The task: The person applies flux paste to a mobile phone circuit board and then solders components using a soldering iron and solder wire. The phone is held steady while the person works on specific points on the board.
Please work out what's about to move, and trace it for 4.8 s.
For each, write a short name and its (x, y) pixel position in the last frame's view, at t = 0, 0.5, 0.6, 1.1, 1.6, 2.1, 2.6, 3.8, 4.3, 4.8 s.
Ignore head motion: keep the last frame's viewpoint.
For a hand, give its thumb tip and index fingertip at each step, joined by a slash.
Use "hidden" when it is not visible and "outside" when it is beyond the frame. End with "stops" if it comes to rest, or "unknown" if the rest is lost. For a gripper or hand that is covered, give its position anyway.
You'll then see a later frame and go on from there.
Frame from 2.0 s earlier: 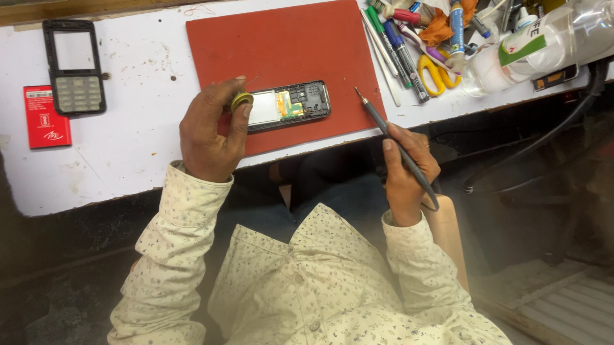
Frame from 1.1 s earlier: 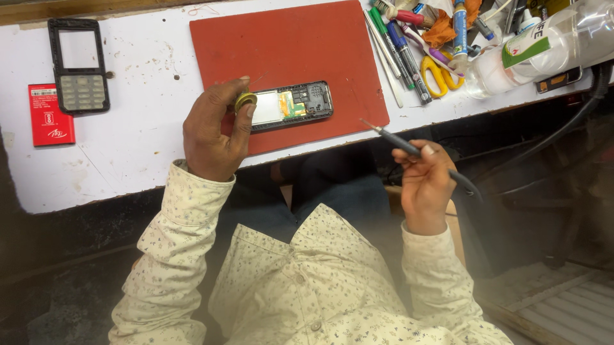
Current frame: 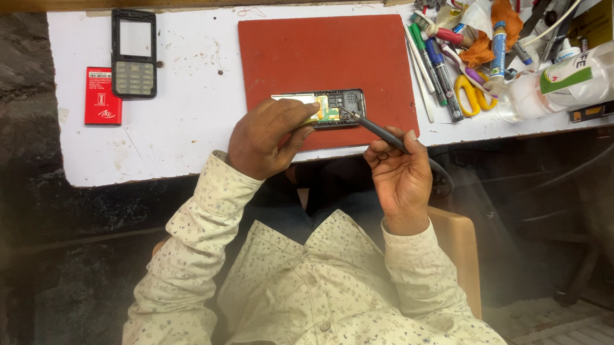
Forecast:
grey soldering iron: (389, 137) (389, 138) (388, 138) (437, 113) (436, 106) (448, 133) (460, 156) (393, 138) stops
right hand: (414, 135)/(393, 131) (415, 135)/(393, 131) (415, 134)/(393, 131) (438, 106)/(432, 94) (418, 88)/(417, 81) (433, 115)/(429, 107) (447, 144)/(441, 133) (421, 135)/(395, 132) stops

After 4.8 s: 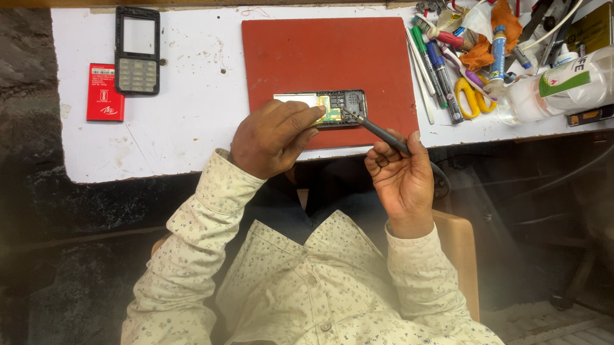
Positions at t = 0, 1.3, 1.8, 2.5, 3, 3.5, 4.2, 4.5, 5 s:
small yellow solder wire spool: (314, 124) (315, 123) (314, 123) (314, 123) (314, 123) (314, 124) (315, 124) (315, 124) (263, 82)

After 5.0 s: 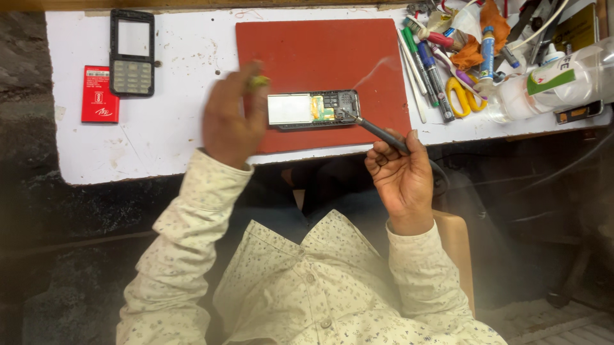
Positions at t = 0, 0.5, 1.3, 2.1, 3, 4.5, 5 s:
grey soldering iron: (391, 140) (417, 126) (400, 121) (403, 117) (419, 95) (398, 128) (385, 124)
small yellow solder wire spool: (257, 83) (201, 75) (209, 79) stops
left hand: (265, 88)/(259, 66) (202, 80)/(198, 61) (295, 133)/(280, 88) (307, 136)/(299, 86) (306, 128)/(297, 84) (302, 104)/(295, 86) (297, 98)/(298, 88)
right hand: (418, 135)/(391, 134) (451, 122)/(422, 117) (386, 123)/(389, 107) (397, 120)/(398, 105) (431, 104)/(421, 83) (385, 127)/(383, 109) (372, 121)/(366, 99)

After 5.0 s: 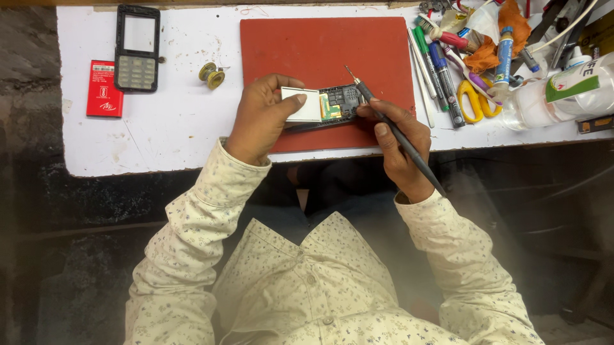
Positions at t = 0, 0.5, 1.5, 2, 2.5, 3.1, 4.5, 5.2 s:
left hand: (302, 97)/(304, 87) (306, 107)/(299, 85) (303, 117)/(301, 95) (301, 111)/(299, 90) (306, 113)/(303, 92) stops
right hand: (378, 123)/(373, 100) (380, 129)/(378, 113) (376, 127)/(374, 114) (368, 127)/(368, 116) (372, 126)/(372, 114) (371, 124)/(371, 113) (372, 125)/(369, 116) (374, 130)/(372, 119)

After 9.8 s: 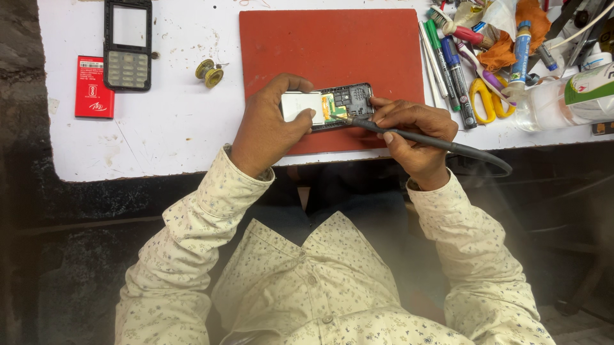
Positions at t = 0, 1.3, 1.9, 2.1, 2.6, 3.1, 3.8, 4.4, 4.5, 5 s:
grey soldering iron: (406, 135) (402, 130) (398, 124) (399, 125) (402, 129) (404, 132) (406, 133) (404, 130) (403, 129) (398, 124)
right hand: (384, 128)/(382, 122) (379, 125)/(378, 116) (376, 121)/(376, 110) (376, 122)/(377, 111) (380, 124)/(379, 116) (384, 126)/(382, 120) (386, 127)/(381, 122) (382, 124)/(379, 117) (381, 123)/(379, 116) (378, 119)/(377, 110)

